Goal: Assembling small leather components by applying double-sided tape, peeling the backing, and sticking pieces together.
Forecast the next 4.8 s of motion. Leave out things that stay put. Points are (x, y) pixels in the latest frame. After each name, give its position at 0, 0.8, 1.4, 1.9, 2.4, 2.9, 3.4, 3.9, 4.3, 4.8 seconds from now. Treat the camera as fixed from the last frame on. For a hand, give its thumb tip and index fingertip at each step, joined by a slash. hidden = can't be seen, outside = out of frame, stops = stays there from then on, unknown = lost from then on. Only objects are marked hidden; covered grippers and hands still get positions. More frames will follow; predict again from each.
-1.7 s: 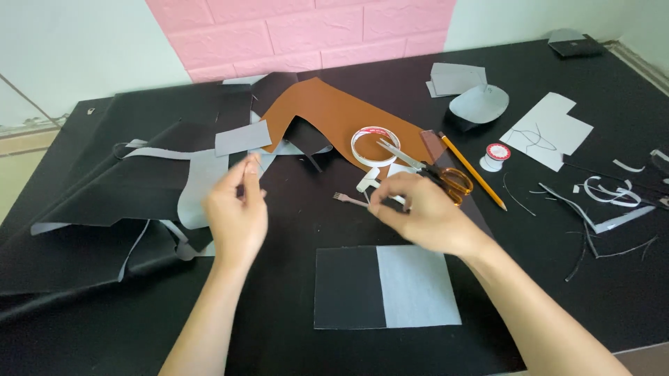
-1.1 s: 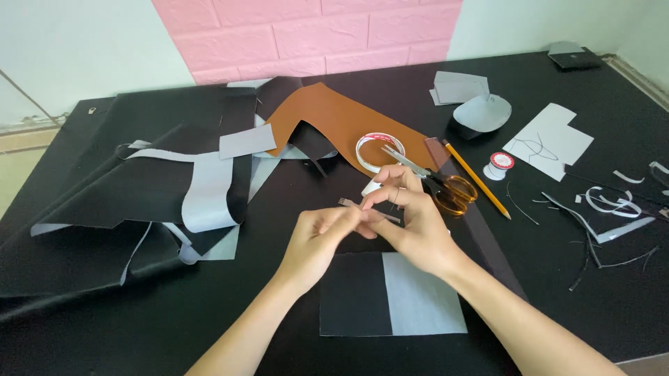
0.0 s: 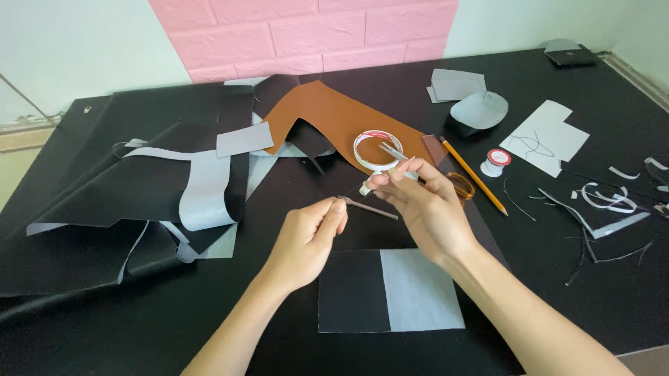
black and grey rectangular leather piece: (388, 289) (388, 289) (388, 289) (388, 289) (388, 289) (384, 283) (353, 239) (362, 248) stops
sewing needle with black thread: (394, 171) (413, 162) (533, 135) (655, 108) (528, 134) (417, 157) (382, 196) (370, 208) stops
left hand: (340, 203)/(343, 236) (356, 235)/(356, 242) (258, 182)/(258, 196) (154, 157)/(173, 183) (344, 253)/(336, 224) (358, 262)/(361, 238) (335, 211)/(333, 193) (343, 213)/(341, 196) stops
right hand: (393, 173)/(394, 174) (416, 166)/(417, 167) (539, 130)/(541, 124) (653, 124)/(644, 130) (602, 114)/(601, 116) (423, 158)/(417, 154) (387, 199)/(385, 195) (376, 213)/(376, 211) stops

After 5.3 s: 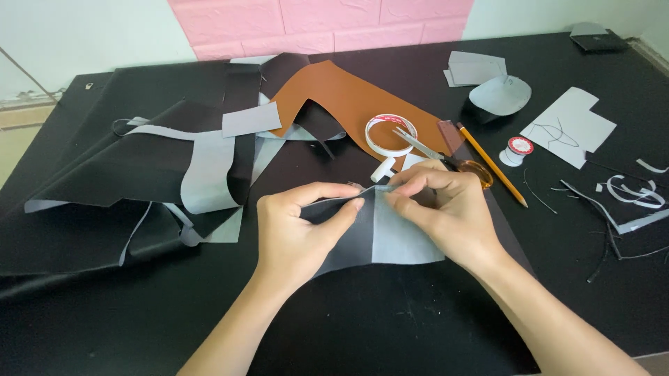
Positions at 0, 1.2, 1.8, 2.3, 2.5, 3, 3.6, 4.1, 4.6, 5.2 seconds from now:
black and grey rectangular leather piece: (373, 230) (372, 210) (374, 199) (372, 201) (358, 182) (359, 185) (369, 189) (350, 215) (357, 233) (362, 237)
sewing needle with black thread: (382, 193) (373, 194) (374, 196) (370, 192) (365, 190) (356, 193) (361, 194) (360, 208) (358, 220) (358, 234)
left hand: (361, 199)/(360, 186) (361, 195)/(363, 193) (365, 198)/(369, 196) (362, 195)/(368, 199) (344, 182)/(347, 184) (353, 197)/(354, 190) (354, 195)/(363, 195) (338, 186)/(346, 152) (376, 245)/(375, 194) (354, 223)/(347, 230)
right hand: (389, 201)/(388, 199) (384, 202)/(380, 204) (385, 202)/(381, 204) (382, 196)/(378, 198) (372, 195)/(382, 183) (362, 202)/(349, 203) (368, 194)/(353, 211) (375, 198)/(362, 214) (372, 219)/(360, 232) (371, 226)/(362, 223)

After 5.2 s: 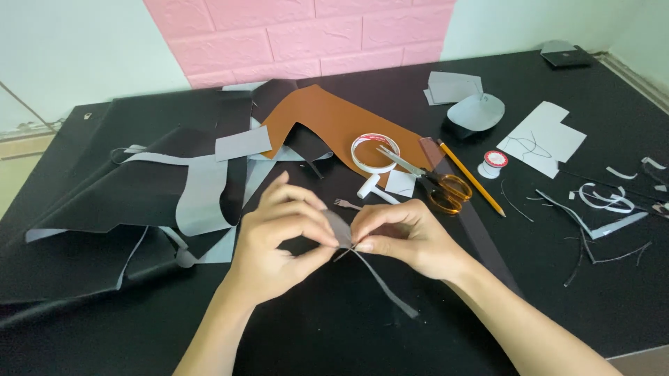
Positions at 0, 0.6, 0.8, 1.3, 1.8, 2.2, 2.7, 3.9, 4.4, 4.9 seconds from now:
black and grey rectangular leather piece: (350, 254) (356, 254) (363, 272) (362, 265) (343, 252) (345, 264) (341, 262) (298, 220) (284, 208) (256, 189)
sewing needle with black thread: (344, 253) (354, 253) (354, 248) (349, 225) hidden hidden hidden (570, 117) (590, 123) (603, 124)
left hand: (340, 242)/(333, 249) (346, 247)/(342, 245) (355, 250)/(352, 242) (353, 237)/(355, 229) (335, 222)/(336, 214) (350, 222)/(349, 214) (341, 227)/(341, 220) (287, 199)/(287, 196) (272, 190)/(269, 190) (237, 172)/(236, 177)
right hand: (356, 244)/(348, 242) (362, 237)/(356, 240) (356, 227)/(348, 232) (355, 222)/(346, 227) (400, 173)/(391, 144) (347, 222)/(342, 215) (369, 209)/(362, 217) (572, 124)/(562, 132) (590, 132)/(580, 138) (602, 134)/(590, 139)

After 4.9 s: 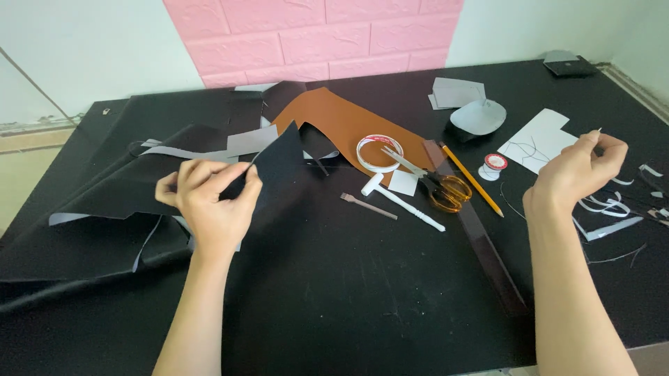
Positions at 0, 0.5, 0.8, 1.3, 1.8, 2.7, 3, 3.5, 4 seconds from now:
black and grey rectangular leather piece: (267, 183) (239, 175) (229, 170) (193, 164) (330, 225) (369, 283) (371, 286) (373, 287) (355, 266)
sewing needle with black thread: (599, 131) (625, 141) (644, 142) (638, 142) (561, 155) (384, 183) (384, 183) (383, 183) (389, 192)
left hand: (249, 166)/(249, 170) (218, 160)/(224, 166) (202, 159)/(211, 163) (169, 159)/(172, 159) (320, 199)/(315, 186) (384, 246)/(380, 237) (381, 246)/(383, 248) (380, 245)/(379, 235) (352, 223)/(349, 212)
right hand: (598, 140)/(587, 145) (627, 148)/(616, 152) (647, 148)/(634, 152) (640, 149)/(627, 157) (443, 161)/(436, 143) (394, 189)/(396, 194) (395, 192)/(397, 197) (389, 190)/(389, 199) (396, 195)/(396, 199)

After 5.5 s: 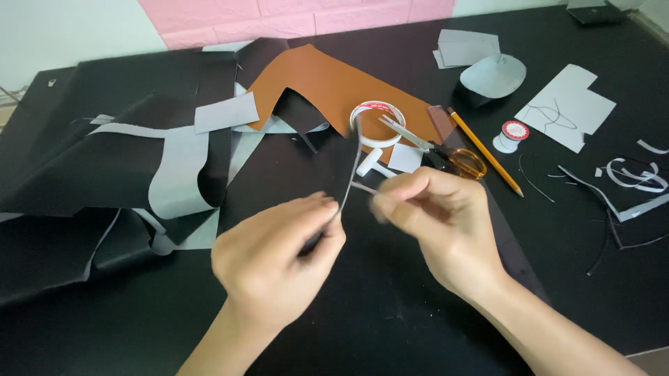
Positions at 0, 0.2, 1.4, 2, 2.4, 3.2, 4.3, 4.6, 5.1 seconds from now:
black and grey rectangular leather piece: (331, 198) (337, 195) (354, 247) (353, 236) (347, 222) (322, 212) (349, 150) (319, 147) (293, 133)
sewing needle with black thread: (371, 192) (362, 189) (371, 201) (372, 197) (363, 191) (370, 197) (356, 209) (342, 220) (330, 244)
left hand: (337, 206)/(333, 205) (356, 211)/(351, 211) (325, 197)/(319, 197) (338, 205)/(329, 200) (355, 218)/(351, 230) (367, 237)/(366, 238) (300, 202)/(344, 185) (308, 185)/(322, 206) (290, 178)/(297, 196)
right hand: (380, 205)/(381, 209) (380, 200)/(383, 210) (381, 207)/(386, 207) (384, 202)/(386, 208) (378, 195)/(370, 192) (381, 198)/(374, 193) (363, 212)/(366, 220) (347, 227)/(352, 234) (348, 243)/(353, 255)

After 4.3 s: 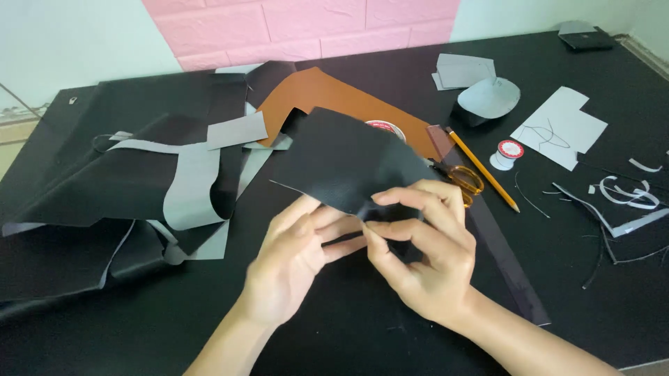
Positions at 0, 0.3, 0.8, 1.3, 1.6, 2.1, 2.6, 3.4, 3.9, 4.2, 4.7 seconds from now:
black and grey rectangular leather piece: (355, 167) (327, 163) (304, 151) (348, 205) (352, 209) (360, 210) (363, 210) (362, 215) stops
sewing needle with black thread: (362, 221) (348, 231) (337, 254) (344, 245) (343, 247) (352, 231) (358, 220) (362, 212) stops
left hand: (312, 214)/(351, 199) (317, 199)/(329, 219) (301, 192)/(307, 209) (338, 213)/(339, 209) (339, 215)/(340, 201) (340, 230)/(338, 195) (357, 231)/(357, 196) (358, 219)/(350, 211) (353, 218)/(348, 211) stops
right hand: (368, 224)/(371, 232) (353, 238)/(358, 245) (354, 253)/(358, 265) (354, 253)/(359, 257) (354, 253)/(359, 259) (363, 239)/(367, 243) (370, 227)/(375, 234) (374, 221)/(379, 224) stops

